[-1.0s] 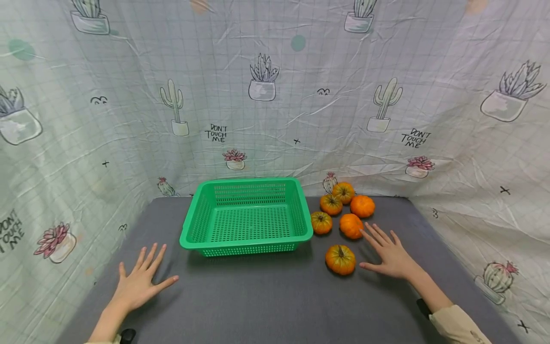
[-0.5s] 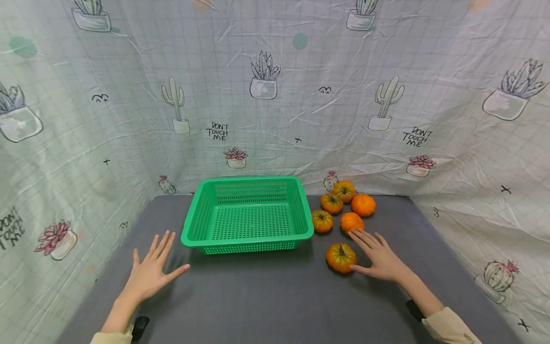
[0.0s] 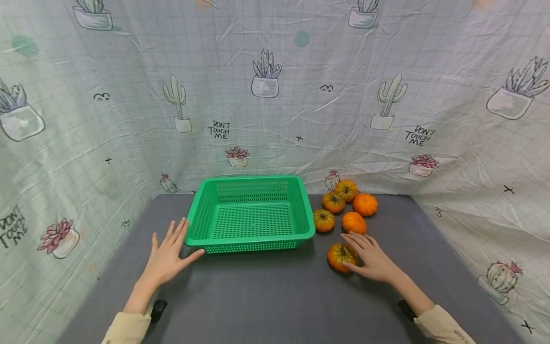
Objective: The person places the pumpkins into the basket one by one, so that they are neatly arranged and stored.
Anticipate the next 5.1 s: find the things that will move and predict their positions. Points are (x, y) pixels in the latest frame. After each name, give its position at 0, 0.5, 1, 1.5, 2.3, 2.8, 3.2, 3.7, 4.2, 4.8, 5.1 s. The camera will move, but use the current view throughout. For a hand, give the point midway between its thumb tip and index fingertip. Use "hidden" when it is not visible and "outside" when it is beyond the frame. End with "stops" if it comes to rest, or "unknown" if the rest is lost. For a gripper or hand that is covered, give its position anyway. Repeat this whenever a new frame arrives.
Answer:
small orange-green pumpkin: (342, 257) (341, 256) (340, 256) (339, 256) (337, 238) (330, 222) (322, 211) (307, 201) (297, 191) (287, 192) (285, 195)
left hand: (193, 237) (200, 227) stops
right hand: (341, 251) (335, 253) (332, 255) (331, 255) (329, 236) (323, 219) (315, 208) (300, 197) (290, 187) (280, 190) (278, 194)

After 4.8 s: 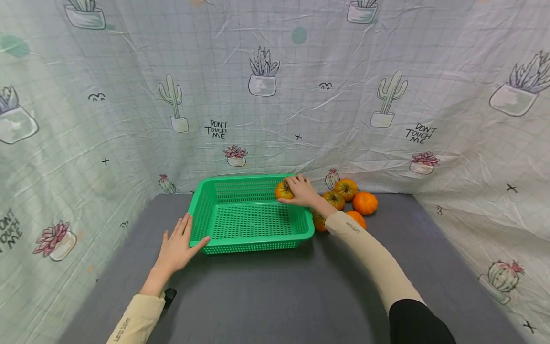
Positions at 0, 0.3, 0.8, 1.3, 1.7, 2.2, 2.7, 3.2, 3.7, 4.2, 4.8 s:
small orange-green pumpkin: (286, 192) (284, 195) (282, 198) (282, 201) stops
right hand: (278, 190) (277, 194) (275, 198) (275, 202) (275, 201) (277, 200) (280, 198) (293, 205) (307, 212) (317, 210) (321, 209)

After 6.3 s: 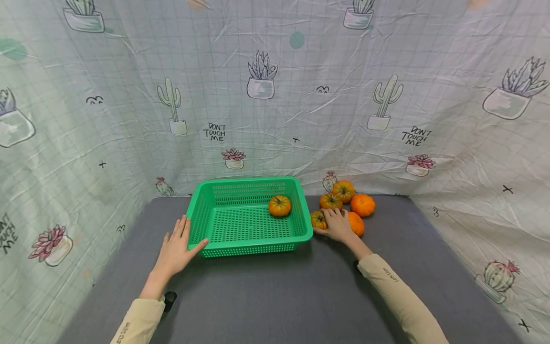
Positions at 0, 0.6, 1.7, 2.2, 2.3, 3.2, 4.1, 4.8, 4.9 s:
small orange-green pumpkin: (321, 222) (322, 221) (324, 221) (323, 216) (323, 215) (306, 213) (287, 215) stops
right hand: (315, 220) (317, 218) (323, 221) (319, 215) (319, 214) (297, 210) (278, 216) stops

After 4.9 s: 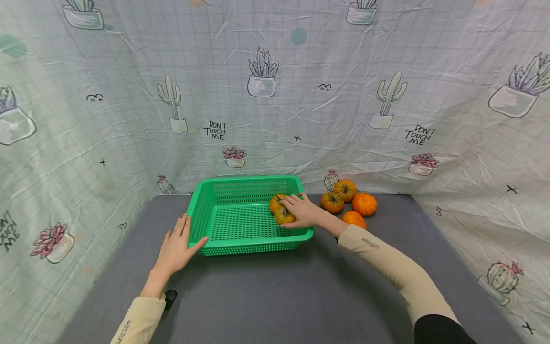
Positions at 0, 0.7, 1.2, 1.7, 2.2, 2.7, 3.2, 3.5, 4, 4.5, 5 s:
right hand: (277, 215) (275, 218) (275, 220) (275, 221) (276, 220) (286, 216) (297, 223) (309, 226) (327, 230) (339, 228) (342, 227)

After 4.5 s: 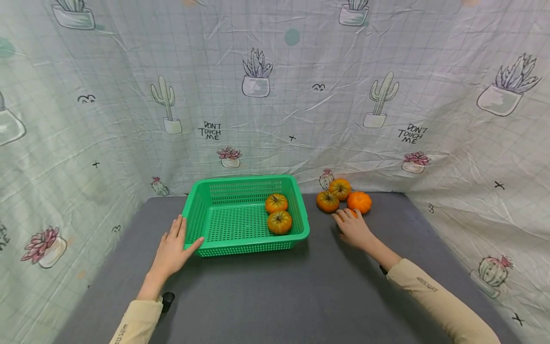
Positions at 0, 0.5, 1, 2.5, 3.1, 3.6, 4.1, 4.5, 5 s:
small orange-green pumpkin: (348, 221) (347, 222) (347, 222) (354, 223) (353, 224) (347, 226) (340, 221) (333, 216) (322, 205)
right hand: (335, 226) (337, 225) (341, 226) (343, 225) (344, 225) (339, 226) (332, 221) (326, 213) (316, 203)

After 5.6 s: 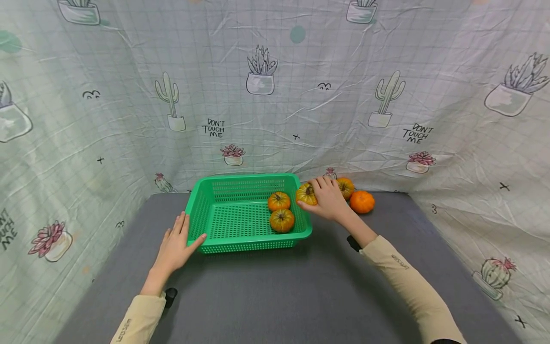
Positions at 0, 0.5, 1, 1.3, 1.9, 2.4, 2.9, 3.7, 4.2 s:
small orange-green pumpkin: (308, 196) (293, 188) (276, 179) (267, 176) (259, 189) (256, 194) (258, 196) (255, 202) (255, 204)
right hand: (302, 193) (287, 184) (269, 175) (261, 172) (253, 184) (250, 190) (251, 193) stops

